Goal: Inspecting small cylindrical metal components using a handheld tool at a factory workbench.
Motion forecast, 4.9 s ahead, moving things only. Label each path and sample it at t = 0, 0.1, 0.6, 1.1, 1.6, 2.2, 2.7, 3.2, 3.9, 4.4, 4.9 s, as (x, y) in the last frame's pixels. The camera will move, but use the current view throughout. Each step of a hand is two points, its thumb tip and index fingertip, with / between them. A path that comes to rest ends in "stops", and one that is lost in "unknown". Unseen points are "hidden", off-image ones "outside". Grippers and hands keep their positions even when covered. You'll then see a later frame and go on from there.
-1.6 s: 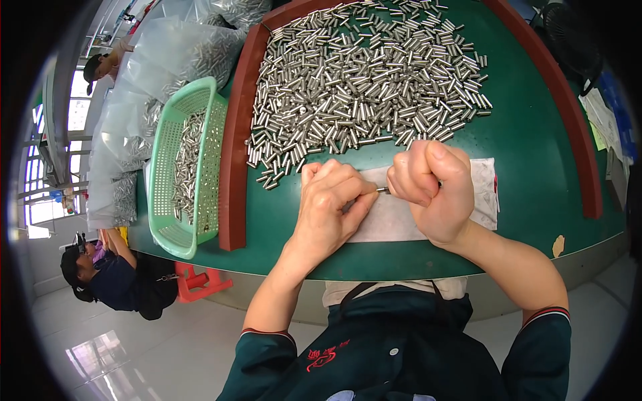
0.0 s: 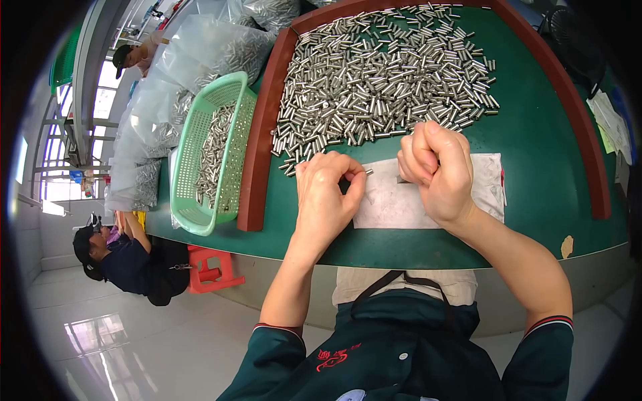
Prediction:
small steel pin: (367, 172) (369, 174) (347, 158) (322, 161) hidden hidden hidden hidden hidden hidden hidden
small steel pin: hidden hidden hidden hidden hidden (392, 179) (392, 178) (393, 177) (390, 174) (338, 149) hidden
left hand: (355, 176)/(353, 176) (358, 179)/(354, 178) (336, 164)/(332, 166) (315, 161)/(326, 151) (332, 156)/(329, 150) (381, 170)/(373, 173) (381, 183)/(378, 181) (383, 183)/(380, 181) (378, 180)/(374, 175) (329, 149)/(343, 135) (345, 147)/(344, 138)

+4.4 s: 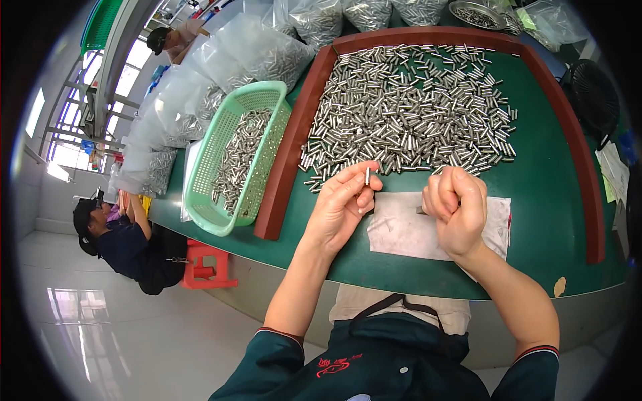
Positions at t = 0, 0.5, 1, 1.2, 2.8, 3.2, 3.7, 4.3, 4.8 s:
small steel pin: hidden hidden hidden (379, 175) (413, 210) (413, 210) (413, 209) (380, 185) hidden
left hand: (360, 176)/(373, 164) (372, 175)/(373, 166) (381, 176)/(367, 174) (378, 181)/(369, 178) (400, 212)/(398, 210) (401, 214)/(395, 213) (401, 213)/(397, 212) (371, 184)/(385, 177) (381, 176)/(376, 180)

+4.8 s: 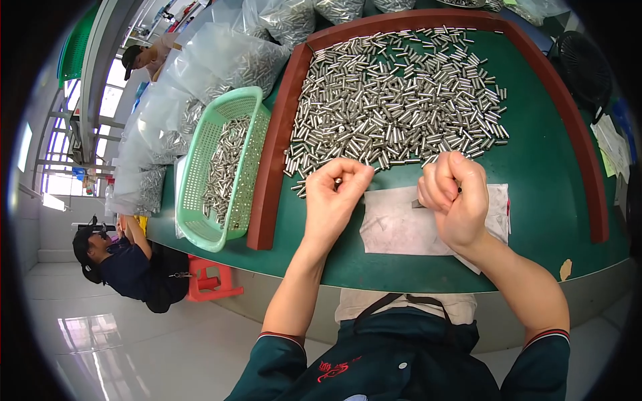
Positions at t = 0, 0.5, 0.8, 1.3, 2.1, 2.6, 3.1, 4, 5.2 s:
small steel pin: (376, 169) (395, 195) (405, 209) (407, 208) (407, 207) (364, 182) hidden hidden hidden
small steel pin: hidden hidden hidden hidden hidden hidden hidden (369, 170) (402, 202)
left hand: (367, 173)/(362, 178) (403, 214)/(401, 205) (398, 221)/(388, 207) (395, 214)/(393, 210) (399, 211)/(393, 210) (352, 178)/(366, 171) (361, 170)/(355, 167) (360, 176)/(359, 169) (392, 206)/(390, 203)
right hand: (450, 155)/(453, 197) (448, 153)/(452, 196) (449, 151)/(453, 194) (457, 151)/(458, 196) (441, 165)/(449, 203) (447, 160)/(452, 201) (445, 159)/(452, 199) unknown

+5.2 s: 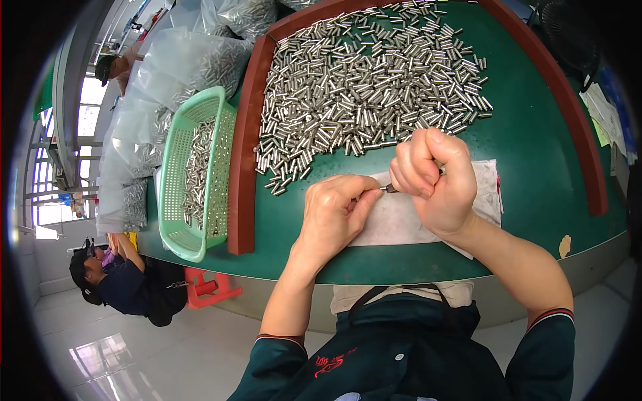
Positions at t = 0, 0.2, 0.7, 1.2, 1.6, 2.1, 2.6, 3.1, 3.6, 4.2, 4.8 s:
small steel pin: (382, 188) (382, 188) (383, 188) (321, 165) hidden hidden hidden hidden hidden hidden hidden
small steel pin: hidden hidden hidden hidden hidden (357, 161) (386, 191) (386, 192) (388, 190) (302, 189) hidden
left hand: (372, 194)/(369, 191) (372, 194)/(369, 191) (375, 194)/(370, 194) (309, 164)/(323, 151) (341, 149)/(341, 154) (348, 169)/(346, 162) (372, 198)/(370, 197) (375, 199)/(372, 195) (375, 196)/(371, 195) (295, 199)/(298, 192) (207, 203)/(224, 197)
right hand: (429, 128)/(434, 176) (428, 128)/(434, 180) (407, 147)/(420, 188) (417, 142)/(428, 186) (418, 138)/(430, 182) (417, 135)/(428, 180) (436, 126)/(442, 178) (432, 133)/(440, 183) (425, 142)/(431, 191) (428, 140)/(436, 184) (422, 131)/(433, 175)

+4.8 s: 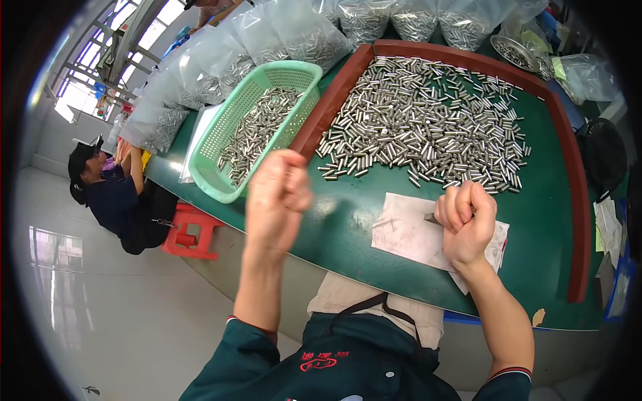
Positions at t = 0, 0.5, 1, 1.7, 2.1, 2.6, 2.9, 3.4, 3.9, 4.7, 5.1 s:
left hand: (276, 158)/(295, 161) (265, 148)/(262, 136) (371, 193)/(399, 181) (231, 272)/(232, 257) (216, 284)/(215, 279) (211, 277)/(209, 278) (309, 236)/(303, 231) (411, 193)/(399, 186) (410, 219)/(410, 215) stops

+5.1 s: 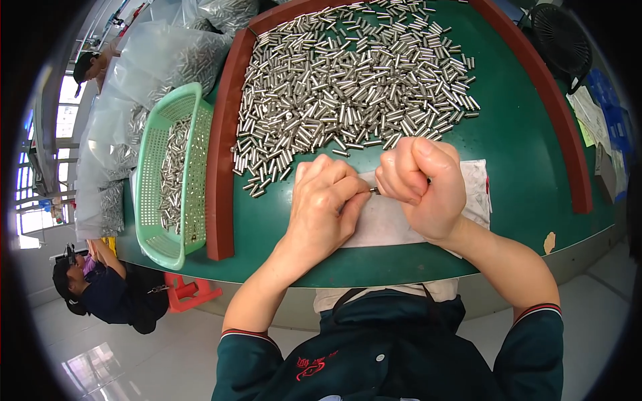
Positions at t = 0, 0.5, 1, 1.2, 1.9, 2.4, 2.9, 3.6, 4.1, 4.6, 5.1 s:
dark metal hand tool: (377, 190) (383, 195) (379, 192) (380, 192) (380, 191) (384, 189) (383, 192) (381, 196) (400, 180) (396, 183) (396, 185)
small steel pin: (371, 189) (369, 190) (326, 160) (325, 160) hidden hidden hidden hidden hidden hidden hidden
small steel pin: hidden hidden hidden hidden (336, 157) (368, 190) (369, 190) (367, 189) (327, 169) hidden hidden
left hand: (358, 195)/(360, 193) (357, 194)/(357, 190) (317, 157)/(331, 149) (318, 160)/(333, 150) (338, 164)/(325, 158) (358, 197)/(355, 191) (357, 198)/(353, 193) (360, 197)/(352, 196) (317, 169)/(325, 158) (326, 158)/(332, 145) (354, 189)/(352, 186)
right hand: (412, 140)/(422, 187) (403, 145)/(413, 186) (413, 135)/(421, 179) (414, 135)/(422, 180) (412, 133)/(421, 181) (427, 125)/(429, 176) (422, 129)/(427, 181) (396, 152)/(409, 189) (443, 121)/(442, 170) (439, 117)/(441, 169) (437, 120)/(438, 173)

